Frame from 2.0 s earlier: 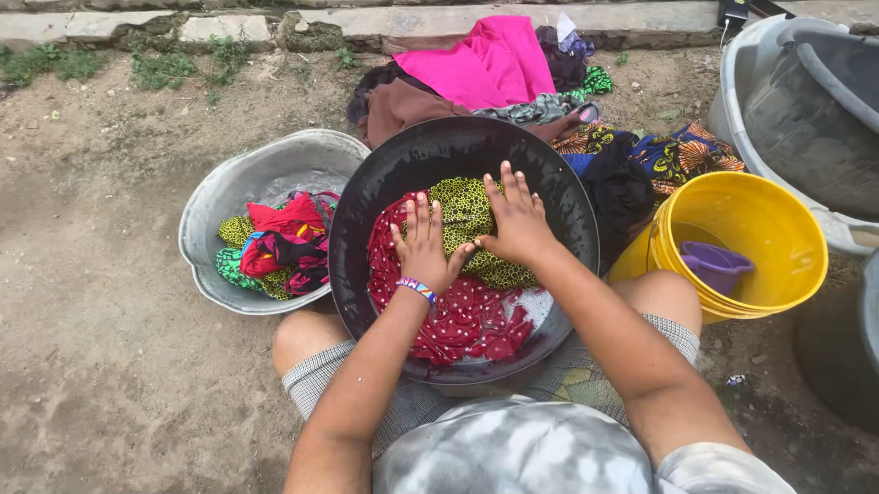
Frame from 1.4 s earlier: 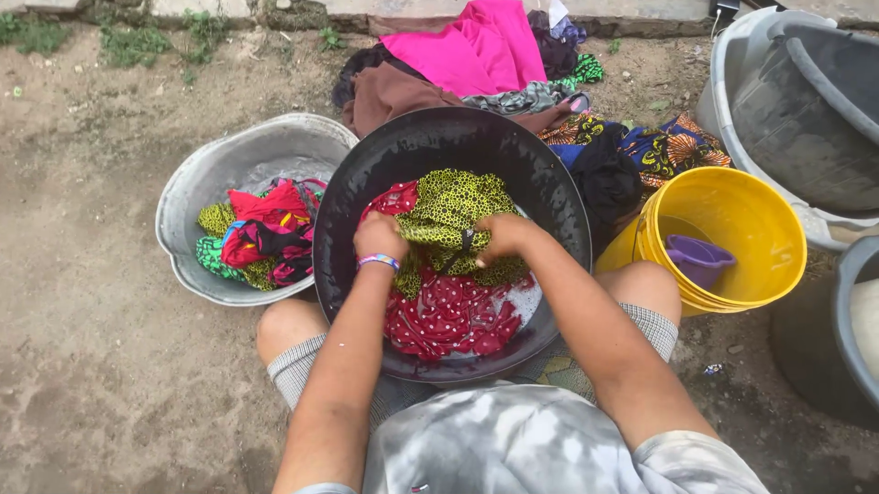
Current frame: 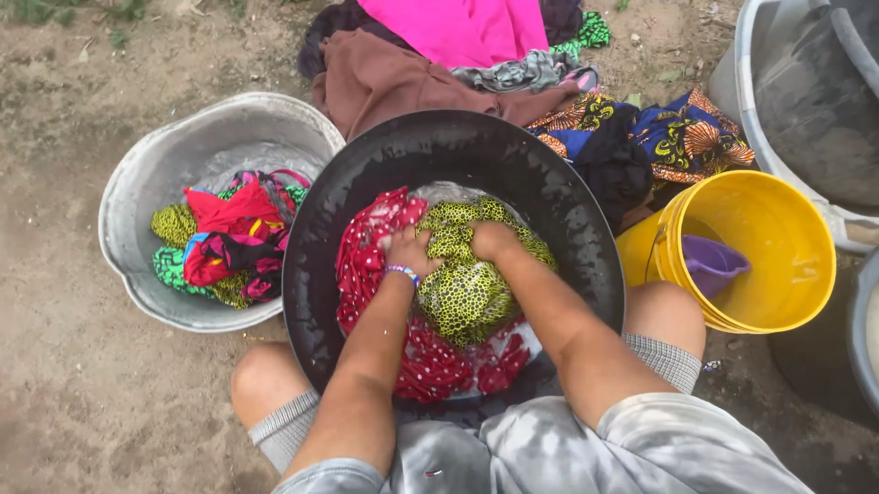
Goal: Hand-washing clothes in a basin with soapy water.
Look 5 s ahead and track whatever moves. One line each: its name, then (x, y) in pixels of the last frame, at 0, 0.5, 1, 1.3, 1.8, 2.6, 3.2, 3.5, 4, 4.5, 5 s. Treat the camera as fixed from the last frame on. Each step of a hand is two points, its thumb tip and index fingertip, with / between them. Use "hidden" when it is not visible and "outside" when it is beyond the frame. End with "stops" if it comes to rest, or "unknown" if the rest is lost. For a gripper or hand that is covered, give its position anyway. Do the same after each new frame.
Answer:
yellow-green and black patterned garment: (471, 272) (477, 254) (455, 231) (442, 203) (464, 239) (471, 294) (467, 291) (496, 292) (497, 305) (466, 154) (411, 222)
red polka-dot garment: (405, 316) (414, 323) (362, 344) stops
left hand: (441, 264)/(430, 233) (415, 253)/(407, 238) (437, 242)/(419, 197) (420, 207)/(435, 229) (456, 256)/(471, 250) (428, 227)/(451, 229) (416, 223)/(434, 232) (462, 227)/(466, 229) (428, 214)/(470, 203) (475, 225)/(475, 214) (413, 229)/(426, 234)
right hand: (479, 240)/(468, 223) (447, 256)/(436, 230) (440, 177)/(428, 150) (466, 191)/(476, 145) (455, 225)/(477, 205) (431, 256)/(440, 243) (418, 276)/(429, 257) (449, 204)/(459, 179) (468, 238)/(454, 216) (538, 36)/outside (493, 162)/(480, 141)

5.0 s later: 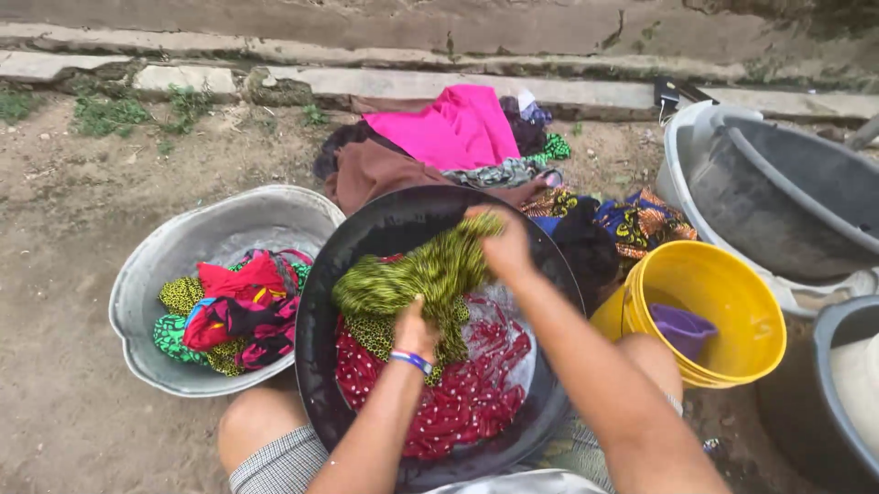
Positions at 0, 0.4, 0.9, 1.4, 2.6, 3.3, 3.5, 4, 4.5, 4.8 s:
yellow-green and black patterned garment: (412, 288) (410, 301) (415, 315) (421, 317) (472, 357) (468, 355) (474, 335) (474, 344) (479, 388) (483, 383)
left hand: (412, 299)/(424, 304) (438, 306)/(458, 306) (436, 294)/(452, 302) (425, 308)/(440, 308) (435, 265)/(449, 259) (406, 282)/(419, 276) (391, 278)/(397, 270) (412, 272)/(420, 260) (455, 276)/(469, 277) (436, 282)/(458, 282)
right hand: (481, 232)/(469, 216) (431, 332)/(433, 322) (437, 284)/(452, 269) (427, 341)/(446, 308) (434, 291)/(440, 270) (454, 295)/(458, 278) (492, 247)/(497, 232) (484, 290)/(489, 279) (424, 318)/(422, 316) (437, 277)/(450, 288)

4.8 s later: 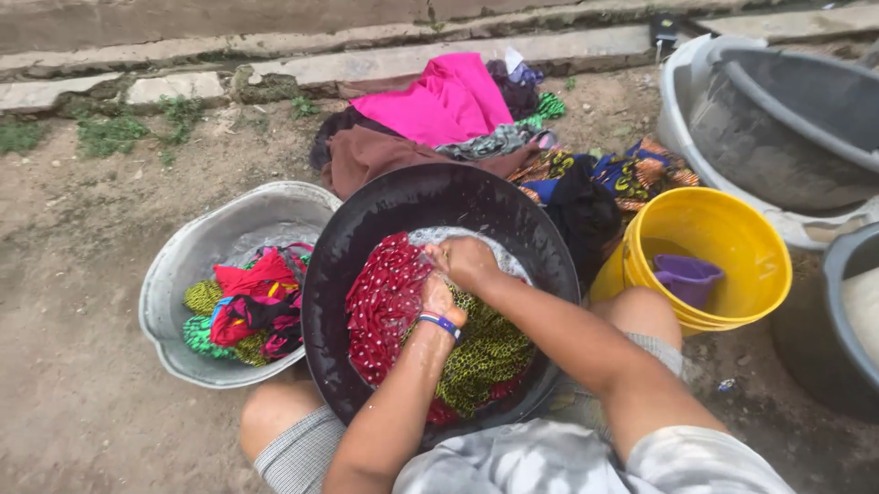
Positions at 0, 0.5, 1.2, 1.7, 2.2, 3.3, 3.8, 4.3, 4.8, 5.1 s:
yellow-green and black patterned garment: (483, 350) (473, 352) (474, 351) (455, 329) (455, 322) (464, 329) (475, 352) (476, 349) (477, 358) (469, 345)
left hand: (427, 257)/(450, 254) (422, 270)/(435, 274) (423, 258)/(440, 261) (446, 281)/(430, 253) (413, 262)/(406, 251) (409, 252)/(431, 250) (418, 267)/(437, 271) (417, 267)/(425, 274) (418, 273)/(434, 283) (405, 258)/(419, 273)
right hand: (426, 251)/(441, 261) (407, 334)/(423, 331) (414, 282)/(429, 285) (396, 247)/(398, 220) (451, 242)/(454, 246) (448, 237)/(449, 232) (415, 296)/(430, 299) (413, 283)/(433, 289) (410, 288)/(423, 293) (408, 311)/(423, 312)

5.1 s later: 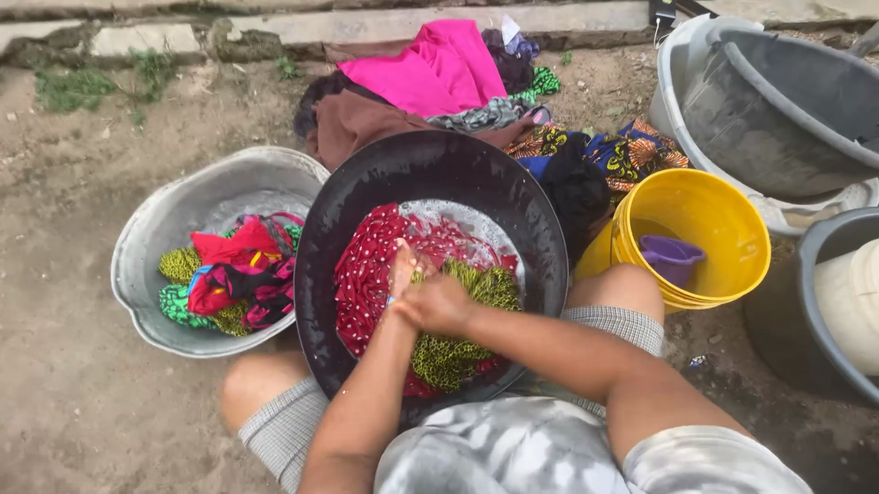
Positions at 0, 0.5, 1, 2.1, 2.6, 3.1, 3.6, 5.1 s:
yellow-green and black patterned garment: (461, 327) (463, 304) (462, 311) (465, 312) (474, 307) (477, 304) (463, 314) (467, 326)
left hand: (399, 238)/(413, 253) (400, 227)/(400, 250) (434, 248)/(437, 250) (440, 252)/(445, 238) (447, 264)/(445, 250) (469, 279)/(449, 250) (416, 254)/(417, 240) (409, 235)/(419, 248)
right hand: (401, 292)/(416, 293) (457, 232)/(457, 238) (455, 238)/(459, 243) (451, 267)/(448, 253) (490, 231)/(499, 231) (481, 223)/(480, 218) (459, 268)/(462, 243) (438, 262)/(435, 234)

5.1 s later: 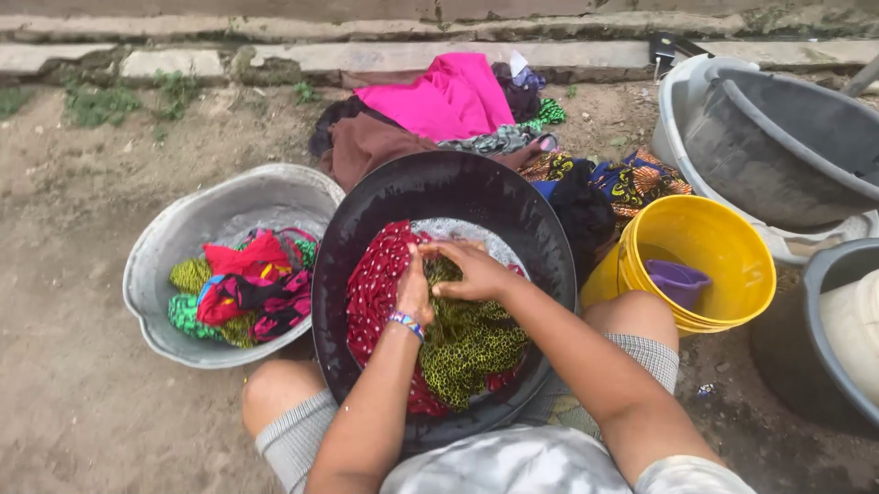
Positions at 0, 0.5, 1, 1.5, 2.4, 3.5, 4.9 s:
yellow-green and black patterned garment: (467, 336) (466, 315) (470, 322) (481, 316) (466, 329) (473, 309) (466, 308)
left hand: (410, 246)/(419, 260) (426, 273)/(423, 260) (405, 245)/(424, 250) (414, 256)/(428, 261) (421, 247)/(420, 251) (473, 286)/(464, 275) (432, 261)/(434, 261)
right hand: (440, 272)/(437, 245) (475, 233)/(476, 225) (449, 254)/(446, 249) (400, 305)/(406, 287) (435, 284)/(436, 261) (482, 206)/(472, 205) (474, 222)/(473, 202)

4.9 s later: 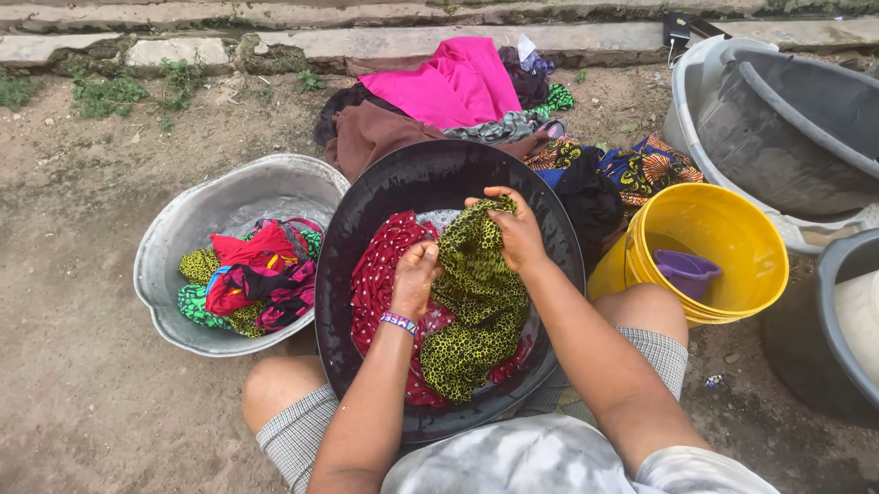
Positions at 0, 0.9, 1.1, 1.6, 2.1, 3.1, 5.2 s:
yellow-green and black patterned garment: (475, 299) (487, 336) (484, 322) (489, 328) (478, 351) (467, 298) (440, 193)
left hand: (441, 252)/(443, 252) (434, 262)/(448, 261) (420, 266)/(440, 267) (438, 251)/(447, 266) (478, 341)/(460, 287) (423, 229)/(427, 211) (447, 260)/(422, 246)
right hand: (484, 212)/(483, 192) (432, 278)/(443, 273) (424, 295)/(432, 288) (441, 203)/(459, 208) (456, 275)/(460, 242) (460, 207)/(455, 187) unknown

